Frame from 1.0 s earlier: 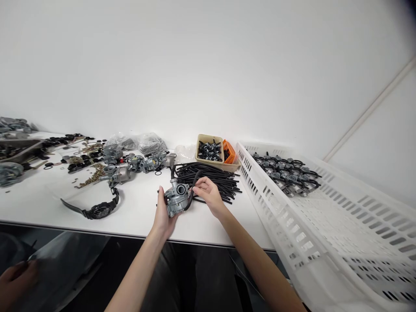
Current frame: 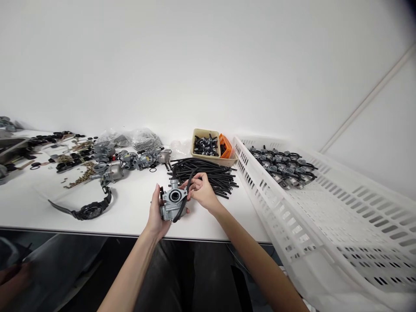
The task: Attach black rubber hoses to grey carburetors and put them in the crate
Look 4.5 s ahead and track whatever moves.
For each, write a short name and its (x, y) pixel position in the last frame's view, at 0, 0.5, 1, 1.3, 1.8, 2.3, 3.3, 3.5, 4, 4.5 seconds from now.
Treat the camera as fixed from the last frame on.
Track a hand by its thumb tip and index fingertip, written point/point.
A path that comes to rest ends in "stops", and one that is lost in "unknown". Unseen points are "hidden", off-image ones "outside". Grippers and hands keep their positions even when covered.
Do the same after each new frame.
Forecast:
grey carburetor: (174, 203) (173, 204) (176, 211) (176, 208) (173, 193) (167, 192) (169, 193) (170, 193) (173, 195) (177, 196)
black rubber hose: (190, 181) (180, 182) (159, 196) (152, 208) (175, 203) (173, 195) (175, 191) (176, 192) (178, 197) (180, 202)
left hand: (162, 185)/(182, 187) (159, 187)/(180, 191) (164, 187)/(181, 189) (169, 188)/(179, 189) (166, 187)/(165, 182) (164, 187)/(154, 185) (162, 186)/(157, 185) (167, 187)/(160, 184) (171, 187)/(167, 184) (163, 185)/(173, 181)
right hand: (184, 194)/(195, 179) (185, 201)/(180, 181) (191, 210)/(178, 190) (190, 203)/(179, 185) (195, 179)/(191, 175) (179, 202)/(177, 198) (183, 194)/(180, 192) (177, 199)/(179, 179) (180, 196)/(180, 181) (186, 188)/(184, 175)

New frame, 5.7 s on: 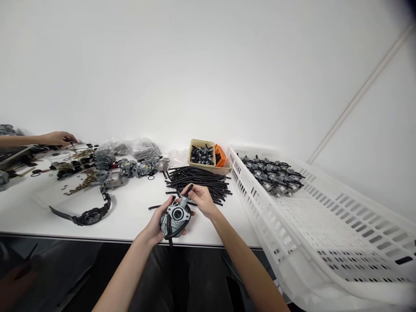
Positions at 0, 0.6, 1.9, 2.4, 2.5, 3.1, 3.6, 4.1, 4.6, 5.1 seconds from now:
right hand: (188, 191)/(182, 195) (186, 202)/(180, 198) (185, 200)/(177, 194) (186, 202)/(179, 191) (186, 199)/(181, 191) (185, 201)/(181, 193) (186, 201)/(182, 194) (187, 201)/(183, 194) (186, 202)/(183, 195) (185, 205)/(185, 196)

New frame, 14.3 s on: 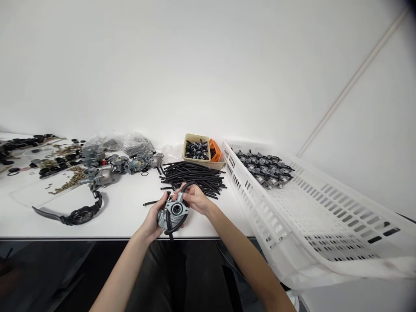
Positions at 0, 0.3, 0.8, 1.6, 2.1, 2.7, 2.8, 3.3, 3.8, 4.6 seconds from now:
grey carburetor: (174, 214) (173, 214) (174, 215) (173, 214) (175, 213) (174, 213) (174, 213) (176, 214) (176, 214) (175, 199)
left hand: (170, 193)/(181, 197) (169, 194)/(179, 198) (170, 194)/(179, 200) (170, 193)/(181, 195) (170, 193)/(181, 194) (170, 193)/(182, 195) (171, 193)/(183, 197) (172, 193)/(182, 194) (172, 194)/(182, 194) (156, 189)/(170, 185)
right hand: (184, 194)/(178, 193) (185, 192)/(175, 194) (184, 194)/(174, 194) (182, 195)/(175, 193) (183, 194)/(176, 193) (182, 195)/(174, 196) (181, 194)/(174, 195) (184, 190)/(183, 189) (188, 187)/(184, 189) (169, 213)/(178, 188)

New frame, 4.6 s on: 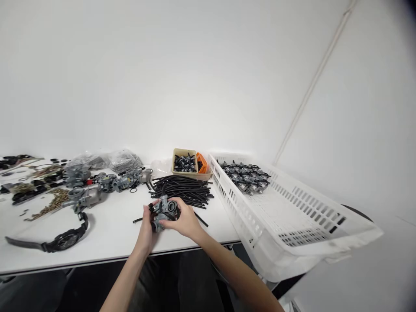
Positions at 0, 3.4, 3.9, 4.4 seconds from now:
grey carburetor: (165, 212) (273, 187) stops
left hand: (147, 204)/(160, 199) (72, 202)/(65, 202) (80, 197)/(75, 197) (85, 196)/(84, 193)
right hand: (160, 226)/(167, 201) (204, 231)/(197, 229) (204, 229)/(198, 225) (204, 230)/(198, 226)

